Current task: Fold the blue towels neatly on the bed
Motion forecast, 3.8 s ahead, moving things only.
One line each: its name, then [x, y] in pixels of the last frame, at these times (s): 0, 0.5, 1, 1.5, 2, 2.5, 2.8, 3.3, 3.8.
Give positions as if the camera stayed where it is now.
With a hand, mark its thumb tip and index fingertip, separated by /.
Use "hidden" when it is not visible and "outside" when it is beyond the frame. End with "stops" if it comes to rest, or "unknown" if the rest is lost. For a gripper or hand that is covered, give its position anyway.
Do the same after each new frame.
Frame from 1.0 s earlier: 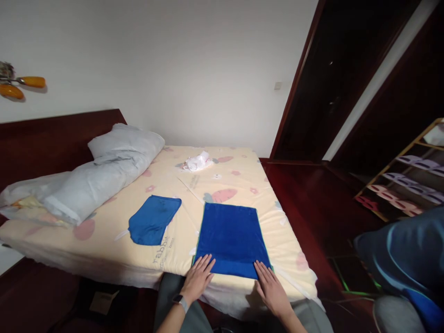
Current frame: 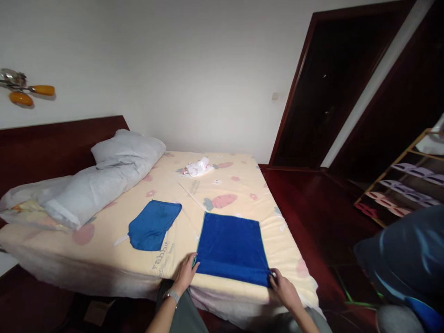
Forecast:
left hand: [196, 262]/[199, 254] [215, 280]/[222, 265] [197, 265]/[204, 260] [196, 260]/[198, 256] [206, 279]/[217, 265] [201, 257]/[201, 254] [197, 247]/[196, 242] [207, 262]/[216, 248] [200, 259]/[204, 256]
right hand: [270, 275]/[268, 273] [257, 288]/[247, 270] [269, 279]/[263, 272] [271, 273]/[269, 266] [269, 285]/[254, 269] [269, 268]/[265, 262] [268, 259]/[267, 253] [261, 267]/[254, 253] unknown

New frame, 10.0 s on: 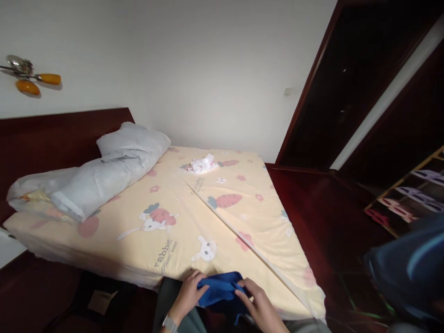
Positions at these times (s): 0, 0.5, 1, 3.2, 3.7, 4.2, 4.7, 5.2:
lighter blue towel: [221, 290] [265, 306] [261, 275] [247, 153] [239, 214] [236, 240] [236, 234] [236, 239]
left hand: [206, 284]/[208, 279] [197, 285]/[200, 285] [206, 213]/[204, 213] [216, 117]/[214, 122] [213, 235]/[213, 236] [207, 275]/[208, 274] [209, 263]/[210, 263] [209, 269]/[210, 268]

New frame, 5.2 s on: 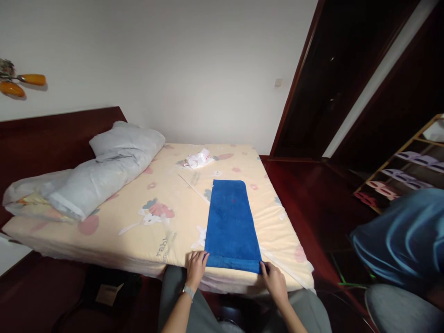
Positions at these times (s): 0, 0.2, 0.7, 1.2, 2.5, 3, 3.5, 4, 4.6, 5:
left hand: [208, 254]/[208, 254] [207, 254]/[208, 253] [221, 273]/[227, 260] [206, 266]/[216, 257] [202, 254]/[205, 250] [205, 256]/[208, 249] [219, 266]/[225, 254] [212, 267]/[220, 254] [207, 251]/[209, 247] [205, 252]/[208, 250]
right hand: [262, 262]/[262, 267] [261, 262]/[262, 266] [251, 278]/[246, 263] [259, 274]/[252, 261] [262, 260]/[259, 258] [260, 264]/[260, 259] [251, 270]/[250, 257] [258, 274]/[252, 258] [263, 262]/[257, 257] [260, 261]/[257, 258]

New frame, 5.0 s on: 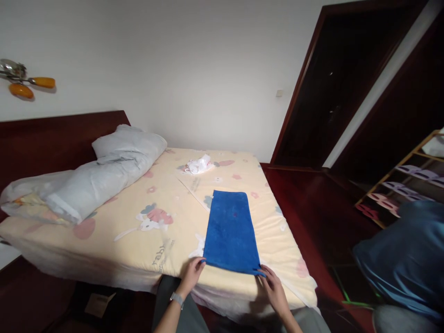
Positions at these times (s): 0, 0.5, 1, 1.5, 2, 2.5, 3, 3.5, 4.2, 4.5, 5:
lighter blue towel: [231, 232] [231, 231] [230, 241] [230, 238] [230, 238] [232, 245] [232, 242] [231, 238] [232, 248] [232, 246] [231, 238]
left hand: [204, 261]/[207, 259] [205, 255]/[205, 250] [201, 268]/[203, 264] [223, 285]/[229, 270] [201, 271]/[210, 263] [203, 266]/[204, 265] [208, 276]/[212, 263] [204, 262]/[206, 258] [207, 274]/[211, 264] [204, 275]/[212, 265] [204, 253]/[204, 247]
right hand: [261, 274]/[257, 270] [259, 264]/[257, 262] [260, 276]/[259, 276] [245, 290]/[241, 272] [258, 280]/[252, 270] [264, 279]/[262, 280] [260, 287]/[255, 271] [262, 272]/[259, 271] [260, 286]/[257, 272] [263, 288]/[257, 275] [259, 262]/[261, 254]

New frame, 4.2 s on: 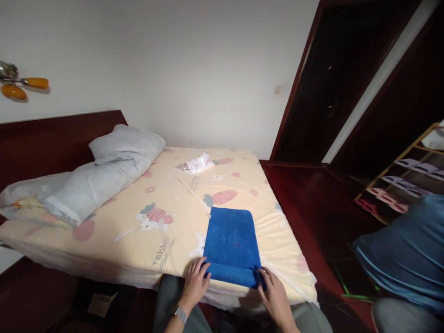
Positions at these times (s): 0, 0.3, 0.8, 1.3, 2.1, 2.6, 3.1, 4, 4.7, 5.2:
lighter blue towel: [232, 246] [231, 245] [231, 237] [231, 236] [232, 255] [231, 247] [232, 246] [231, 246] [231, 258] [231, 253]
left hand: [207, 273]/[211, 263] [204, 274]/[212, 264] [204, 252]/[204, 247] [216, 266]/[222, 251] [204, 284]/[211, 271] [204, 257]/[203, 249] [212, 262]/[216, 251] [203, 263]/[210, 256] [199, 264]/[204, 257] [203, 262]/[207, 251]
right hand: [260, 284]/[257, 270] [262, 286]/[257, 272] [258, 260]/[261, 251] [252, 270]/[245, 252] [264, 301]/[253, 280] [258, 264]/[260, 257] [256, 265]/[254, 255] [256, 270]/[251, 261] [260, 270]/[258, 264] [257, 274]/[253, 261]

